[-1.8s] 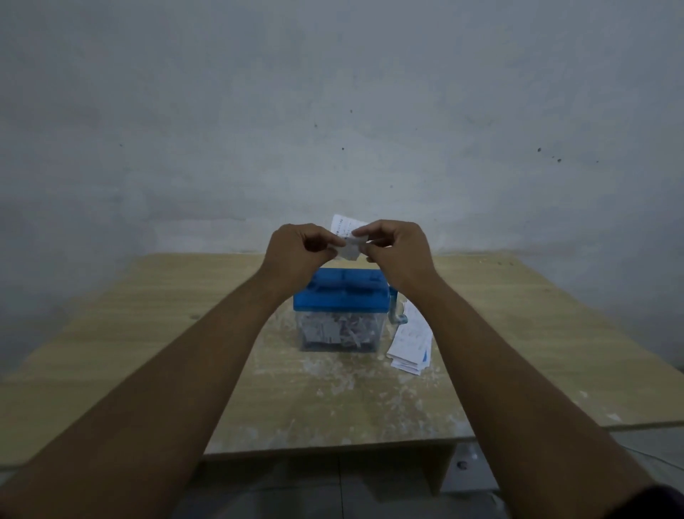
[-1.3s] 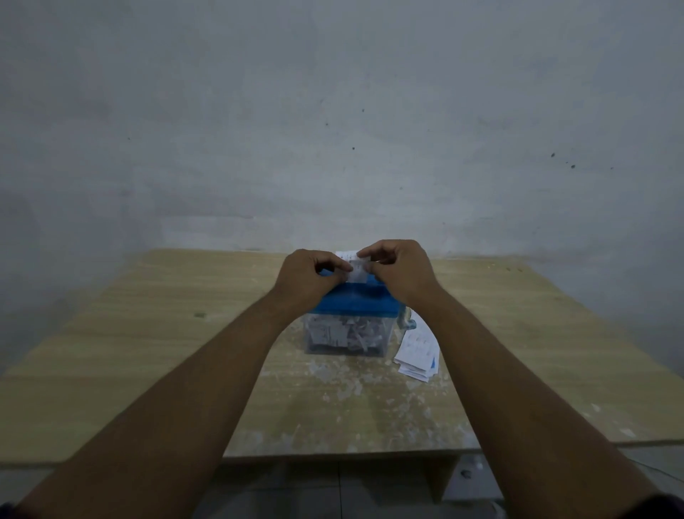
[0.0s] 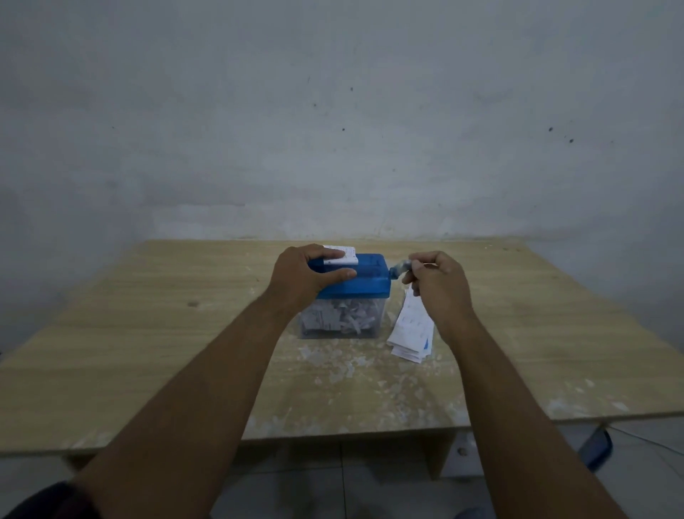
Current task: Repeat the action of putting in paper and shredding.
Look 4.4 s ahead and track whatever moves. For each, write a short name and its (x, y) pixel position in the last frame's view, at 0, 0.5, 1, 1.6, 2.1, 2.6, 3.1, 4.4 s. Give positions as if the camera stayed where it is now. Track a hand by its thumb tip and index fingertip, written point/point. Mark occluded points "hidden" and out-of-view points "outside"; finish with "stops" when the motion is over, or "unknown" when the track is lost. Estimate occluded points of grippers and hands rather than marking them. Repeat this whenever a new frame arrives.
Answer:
white printed paper slip: (341, 255) (339, 251) (340, 250) (342, 254) (341, 252) (348, 252) (352, 242) (361, 261)
left hand: (351, 272)/(342, 255) (351, 270)/(341, 252) (352, 271)/(348, 264) (348, 275)/(347, 266) (351, 276)/(350, 264) stops
right hand: (419, 263)/(410, 262) (399, 224)/(397, 240) (402, 297)/(395, 305) (410, 240)/(404, 251) (402, 300)/(395, 303) (415, 266)/(407, 277) (397, 259)/(396, 272) (405, 290)/(402, 296)

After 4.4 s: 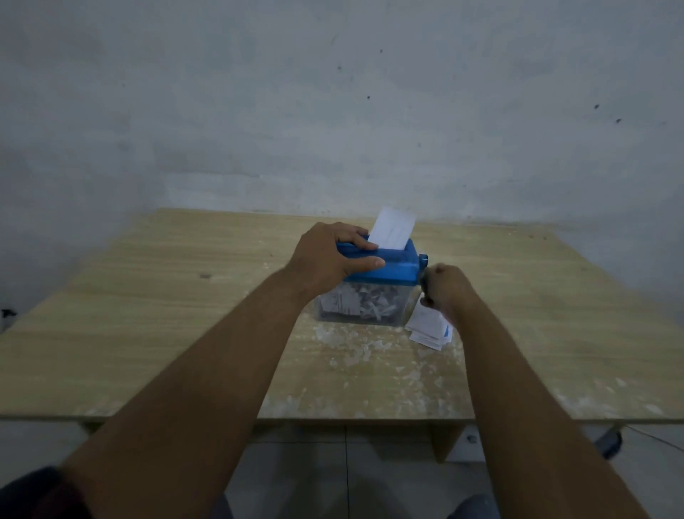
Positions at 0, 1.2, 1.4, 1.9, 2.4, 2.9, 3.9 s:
left hand: (382, 262)/(376, 245) (382, 262)/(376, 248) (382, 262)/(375, 248) (380, 263)/(376, 248) (382, 262)/(375, 248) (380, 262)/(376, 247) (398, 302)/(394, 291)
right hand: (427, 273)/(423, 280) (433, 290)/(426, 302) (445, 268)/(436, 281) (424, 229)/(425, 247) (442, 282)/(439, 304) (436, 207)/(432, 224) (437, 323)/(438, 309)

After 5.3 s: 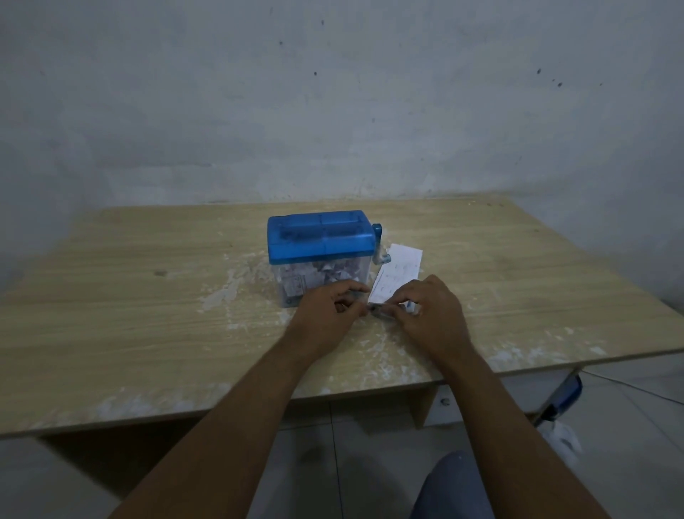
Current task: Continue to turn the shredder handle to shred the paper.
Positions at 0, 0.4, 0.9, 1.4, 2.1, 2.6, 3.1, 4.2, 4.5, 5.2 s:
white printed paper slip: (395, 274) (396, 275) (399, 276) (408, 259) (320, 178) (317, 204) (309, 206) stops
left hand: (365, 300)/(369, 287) (362, 296)/(368, 286) (365, 281)/(369, 280) (397, 256)/(393, 244) (309, 196)/(318, 189) (307, 216)/(313, 213) (327, 231)/(319, 213) (326, 230)/(322, 225) (330, 233)/(323, 225) (333, 231)/(325, 227)
right hand: (389, 303)/(392, 302) (383, 304)/(387, 300) (383, 303)/(389, 293) (422, 262)/(425, 237) (334, 184)/(327, 166) (332, 209)/(321, 197) (370, 203)/(357, 193) (399, 203)/(395, 205) (383, 191)/(386, 201) (397, 261)/(395, 269)

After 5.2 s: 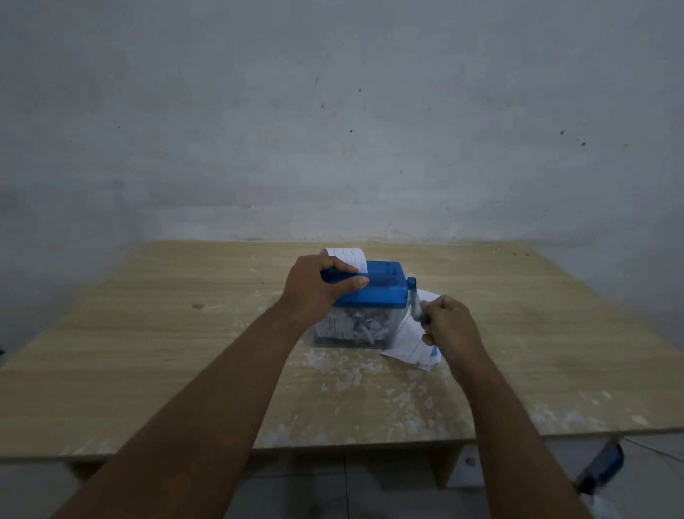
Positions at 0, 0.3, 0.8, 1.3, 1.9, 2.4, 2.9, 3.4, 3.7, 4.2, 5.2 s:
white printed paper slip: (346, 259) (349, 261) (345, 257) (350, 257) (346, 247) (344, 240) (344, 246) (343, 252) (344, 255) (345, 257) hidden
right hand: (425, 310)/(422, 318) (433, 259)/(425, 270) (413, 281)/(410, 290) (428, 308)/(422, 325) (423, 239)/(421, 253) (419, 303)/(413, 315) (442, 277)/(428, 284) (415, 266)/(416, 279) (425, 308)/(421, 326) (438, 274)/(427, 282) (432, 307)/(428, 314)

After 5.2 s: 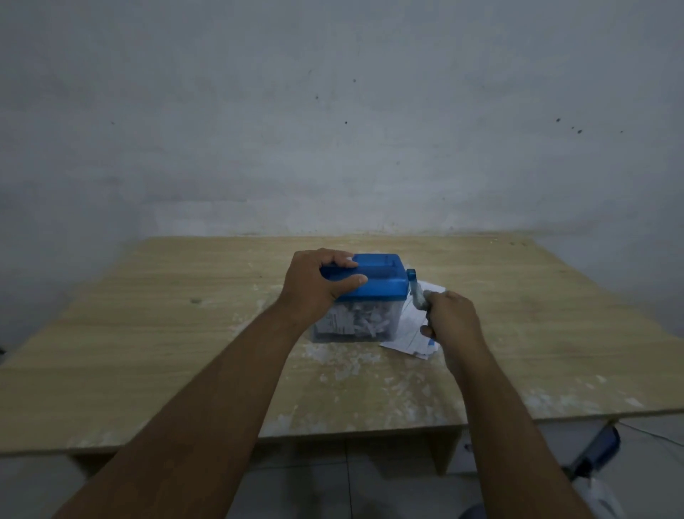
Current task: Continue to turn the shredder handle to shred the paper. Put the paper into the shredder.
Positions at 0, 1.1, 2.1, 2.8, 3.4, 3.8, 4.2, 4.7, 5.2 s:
blue hand-crank paper shredder: (359, 297) (360, 298) (345, 292) stops
white paper slip with printed grid: (411, 324) (411, 324) (411, 324) (426, 313) (425, 324) (408, 341) (378, 251) (335, 216) (340, 240)
left hand: (360, 280)/(351, 269) (362, 280)/(353, 269) (345, 274)/(337, 258) (378, 325)/(385, 332) (369, 317)/(384, 320) (383, 327)/(383, 312) (359, 242)/(364, 233) (327, 245)/(333, 237) (334, 253)/(337, 248)
right hand: (429, 296)/(424, 303) (433, 287)/(428, 305) (406, 299)/(403, 299) (407, 340)/(405, 327) (402, 342)/(399, 330) (419, 324)/(414, 316) (398, 238)/(392, 221) (364, 240)/(358, 231) (366, 247)/(357, 244)

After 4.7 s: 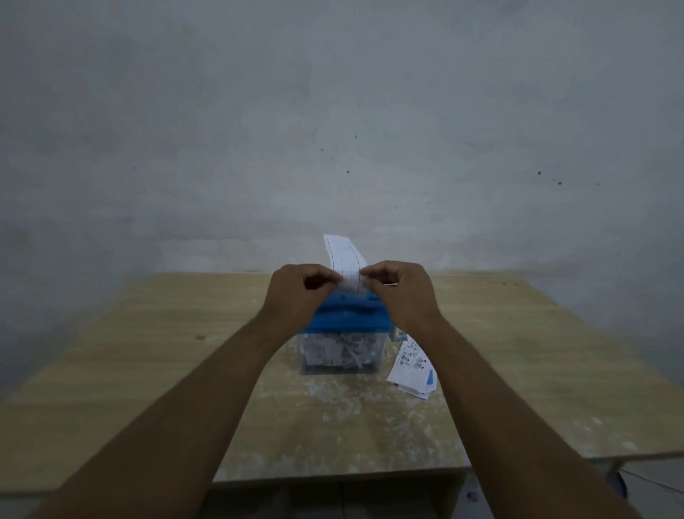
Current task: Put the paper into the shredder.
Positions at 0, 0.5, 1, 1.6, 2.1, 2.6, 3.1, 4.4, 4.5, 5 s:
white paper slip with printed grid: (345, 263) (348, 285) (347, 290) (348, 291) (348, 290) (347, 290) (349, 291) (350, 280) (350, 280) (350, 275)
left hand: (332, 285)/(338, 279) (339, 293)/(341, 288) (357, 305)/(348, 294) (355, 306)/(347, 299) (355, 305)/(350, 300) (354, 305)/(348, 300) (357, 308)/(351, 299) stops
right hand: (367, 281)/(362, 273) (368, 287)/(360, 285) (390, 290)/(375, 286) (412, 332)/(407, 342) (417, 297)/(408, 303) (397, 266)/(399, 281) (405, 335)/(401, 347) (405, 334)/(402, 353) (411, 330)/(405, 346) (405, 269)/(404, 283)

